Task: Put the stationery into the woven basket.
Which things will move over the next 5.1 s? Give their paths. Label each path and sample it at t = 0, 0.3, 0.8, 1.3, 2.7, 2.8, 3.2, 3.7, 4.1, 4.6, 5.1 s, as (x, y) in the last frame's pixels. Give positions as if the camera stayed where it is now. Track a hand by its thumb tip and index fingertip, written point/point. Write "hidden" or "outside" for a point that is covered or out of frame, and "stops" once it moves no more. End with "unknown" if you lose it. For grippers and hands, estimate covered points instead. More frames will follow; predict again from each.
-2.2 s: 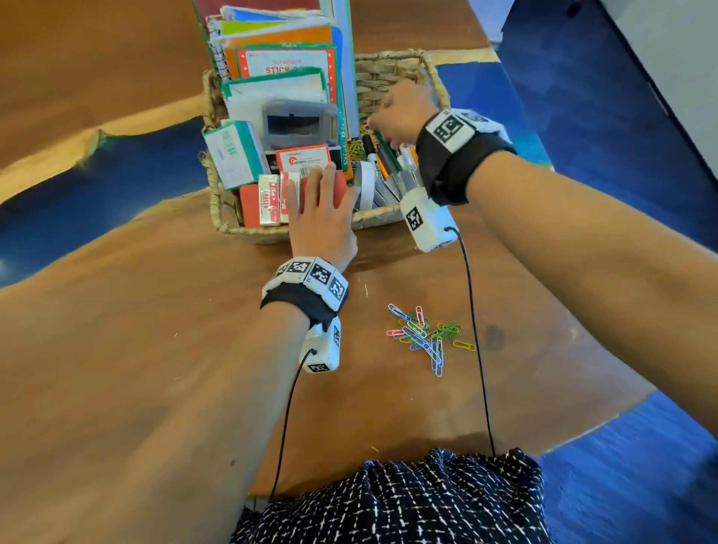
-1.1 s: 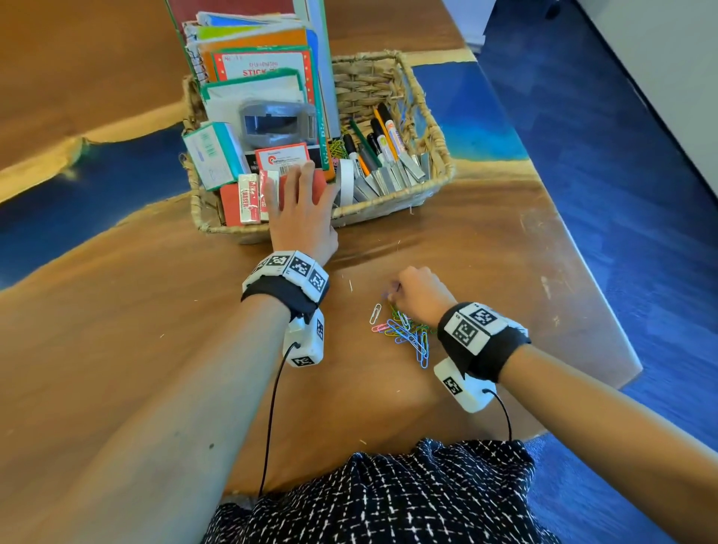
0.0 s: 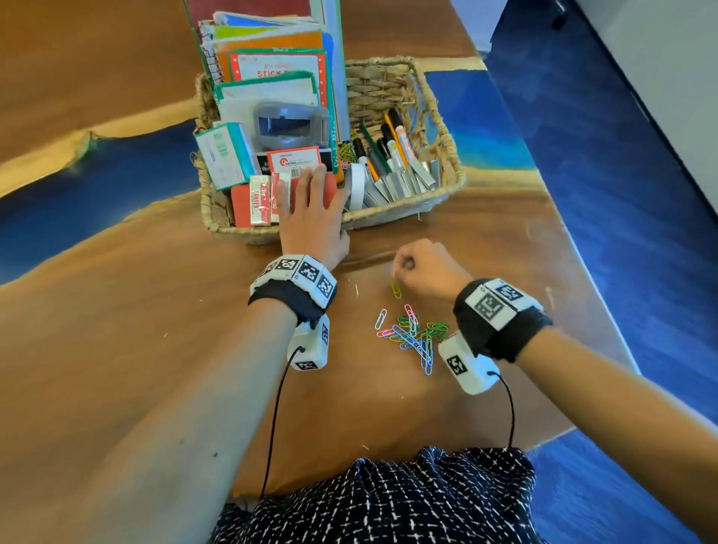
yellow paper clip: (396, 288) (390, 308) (390, 308) (390, 308) hidden hidden hidden hidden hidden hidden hidden
left hand: (344, 226)/(346, 183) (343, 226)/(346, 183) (341, 227)/(344, 188) (340, 225)/(345, 183) (360, 246)/(373, 217) (379, 264)/(388, 249) (373, 310)/(367, 300) (382, 169)/(384, 170) (378, 138)/(375, 133) (406, 317)/(409, 302) (402, 299)/(402, 304)
right hand: (400, 268)/(396, 277) (397, 270)/(394, 279) (372, 118)/(375, 133) (406, 291)/(403, 296) (417, 160)/(409, 165) (436, 189)/(427, 184) (446, 219)/(430, 182) (446, 218)/(431, 180) (447, 219)/(431, 182) stops

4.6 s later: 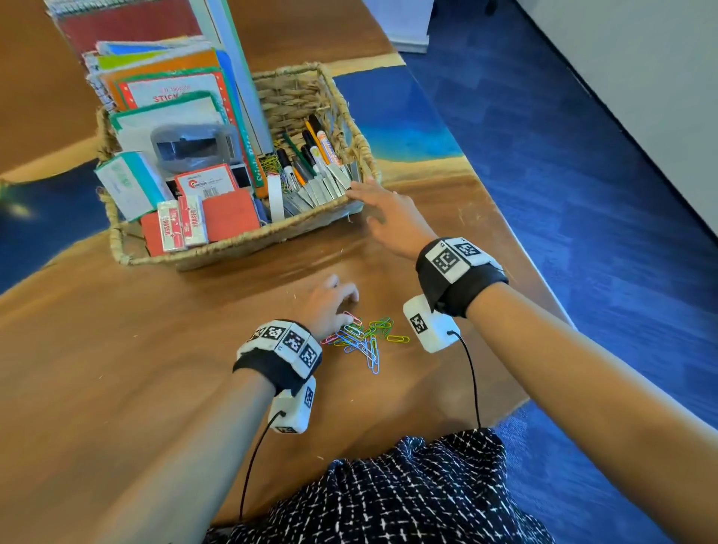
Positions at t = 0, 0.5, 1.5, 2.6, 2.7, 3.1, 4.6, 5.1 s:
yellow paper clip: hidden hidden hidden (367, 304) (364, 305) (365, 301) (356, 284) (356, 282)
left hand: (350, 320)/(352, 304) (344, 303)/(342, 307) (327, 260)/(326, 248) (305, 180)/(308, 175) (279, 142)/(282, 138) (311, 211)/(316, 211) (349, 279)/(348, 282) (349, 281)/(348, 279)
right hand: (375, 217)/(348, 190) (374, 218)/(348, 189) (369, 228)/(351, 205) (372, 301)/(367, 300) (369, 303)/(364, 303) (371, 299)/(365, 298) (365, 278)/(356, 279) (367, 279)/(359, 277)

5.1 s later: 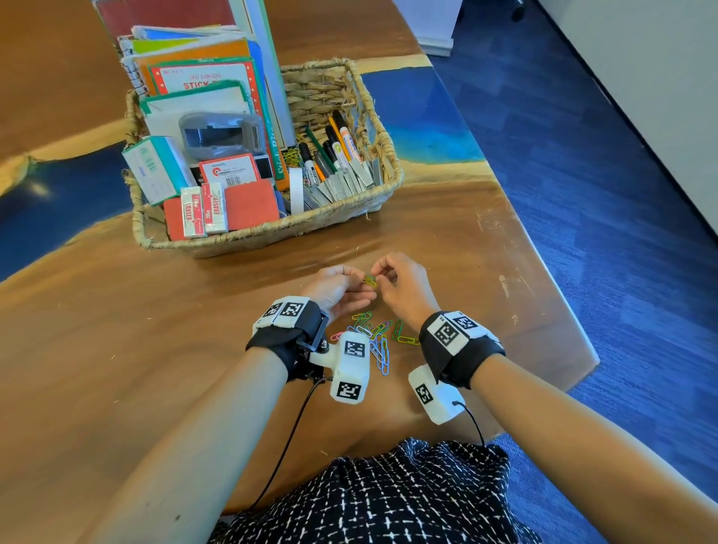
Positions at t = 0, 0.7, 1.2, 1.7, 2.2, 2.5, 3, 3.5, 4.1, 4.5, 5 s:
yellow paper clip: (370, 280) (364, 278) (365, 277) (365, 274) (361, 279) (356, 276) hidden hidden hidden hidden hidden
green paper clip: hidden hidden hidden hidden hidden hidden (360, 316) (360, 316) (360, 316) (362, 312) (363, 285)
left hand: (363, 279)/(363, 277) (358, 285)/(363, 273) (357, 284)/(367, 278) (356, 280)/(365, 261) (354, 281)/(357, 273) (349, 278)/(351, 282) (316, 160)/(324, 165) (357, 236)/(361, 241) (315, 146)/(322, 171) (324, 138)/(323, 145) (356, 281)/(354, 290)
right hand: (382, 278)/(374, 276) (391, 283)/(380, 285) (369, 280)/(370, 279) (369, 285)/(367, 286) (369, 280)/(372, 279) (366, 285)/(369, 284) (366, 279)/(364, 280) (373, 280)/(373, 279) (367, 314)/(363, 305) (365, 312)/(363, 309) (368, 291)/(366, 289)

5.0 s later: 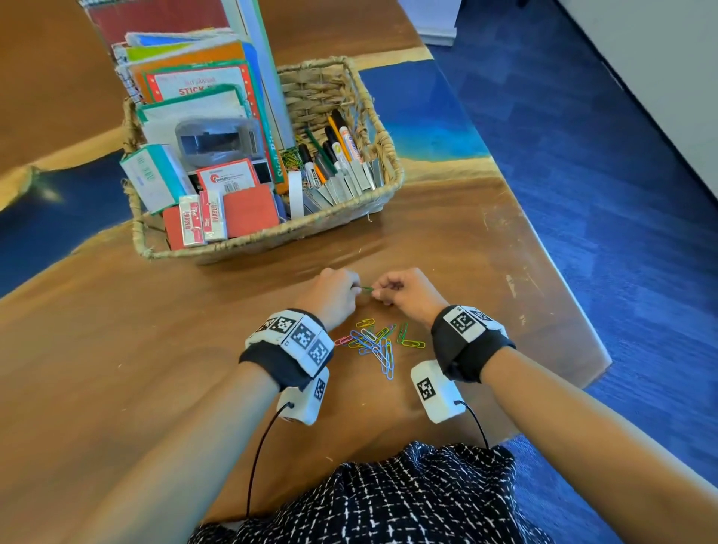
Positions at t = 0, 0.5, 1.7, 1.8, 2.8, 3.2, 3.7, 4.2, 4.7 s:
green paper clip: (366, 288) (302, 116) hidden hidden hidden hidden hidden hidden hidden
white paper clip: (369, 334) (369, 334) (369, 334) (369, 334) (354, 215) (296, 113) hidden hidden hidden
blue paper clip: hidden (360, 338) (360, 338) (360, 338) (371, 327) (369, 321) (348, 236) hidden hidden
left hand: (359, 285)/(357, 293) (287, 108)/(287, 134) (323, 144)/(322, 163) (294, 95)/(297, 119) (361, 336)/(356, 328) (359, 322)/(354, 325) (334, 230)/(336, 236) (261, 102)/(267, 123) (323, 165)/(324, 176)
right hand: (371, 293)/(369, 292) (368, 322)/(365, 314) (364, 333)/(370, 320) (363, 342)/(366, 325) (352, 212)/(346, 204) (301, 101)/(289, 96) (390, 168)/(379, 164) (360, 324)/(355, 315) (363, 326)/(361, 328)

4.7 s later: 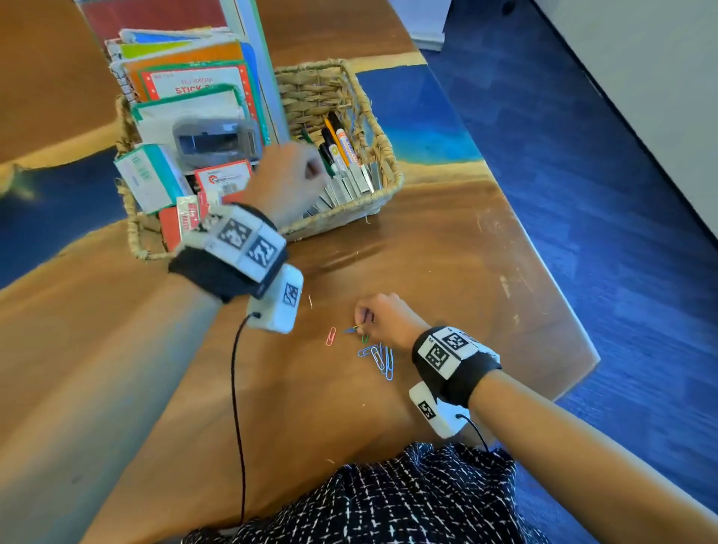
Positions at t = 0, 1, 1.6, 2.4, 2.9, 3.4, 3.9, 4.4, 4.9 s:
yellow paper clip: (362, 334) hidden (292, 134) hidden hidden hidden hidden hidden hidden
blue paper clip: (352, 330) (358, 322) (358, 322) (358, 322) (358, 323) (360, 280) hidden hidden hidden
green paper clip: (365, 330) (365, 330) (365, 330) (365, 330) (365, 330) (365, 330) (368, 329) (365, 292) hidden
left hand: (325, 168)/(326, 179) (325, 345)/(326, 328) (318, 333)/(321, 336) (265, 106)/(275, 116) (331, 219)/(337, 224) (349, 272)/(351, 284) (265, 111)/(274, 102) (350, 244)/(353, 242) (338, 205)/(332, 220)
right hand: (362, 328)/(360, 330) (357, 284)/(354, 284) (308, 120)/(293, 130) (371, 304)/(361, 301) (369, 320)/(362, 323) (364, 293)/(366, 284) (377, 327)/(365, 324) (380, 295)/(369, 293) (369, 295)/(371, 290)

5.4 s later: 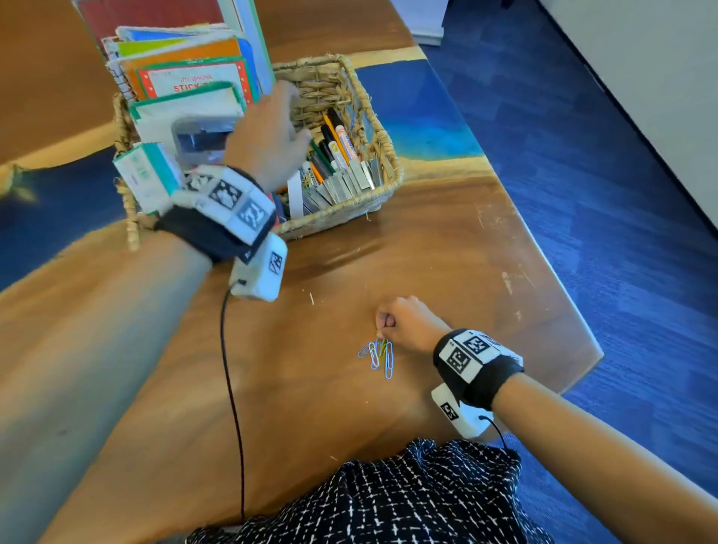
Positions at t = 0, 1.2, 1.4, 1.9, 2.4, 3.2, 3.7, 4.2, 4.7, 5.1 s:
magenta paper clip: (384, 316) (384, 316) (384, 316) (384, 316) (384, 316) (380, 288) (377, 272) (329, 125) hidden hidden
small blue paper clip: (365, 350) (365, 350) (365, 350) (365, 350) (365, 350) (365, 350) (365, 350) (365, 350) (359, 326) (373, 269)
left hand: (304, 123)/(298, 95) (297, 127)/(297, 146) (270, 113)/(276, 134) (361, 247)/(362, 256) (355, 270)/(359, 280) (299, 103)/(287, 83) (362, 271)/(368, 276) (306, 112)/(305, 128) (322, 186)/(326, 188) (362, 262)/(363, 264)
right hand: (384, 331)/(380, 335) (378, 300)/(382, 289) (387, 298)/(380, 299) (376, 283)/(382, 274) (378, 273)/(374, 275) (385, 313)/(378, 308) (376, 282)/(375, 278) (363, 346)/(360, 331) (367, 323)/(360, 323) (380, 270)/(381, 259)

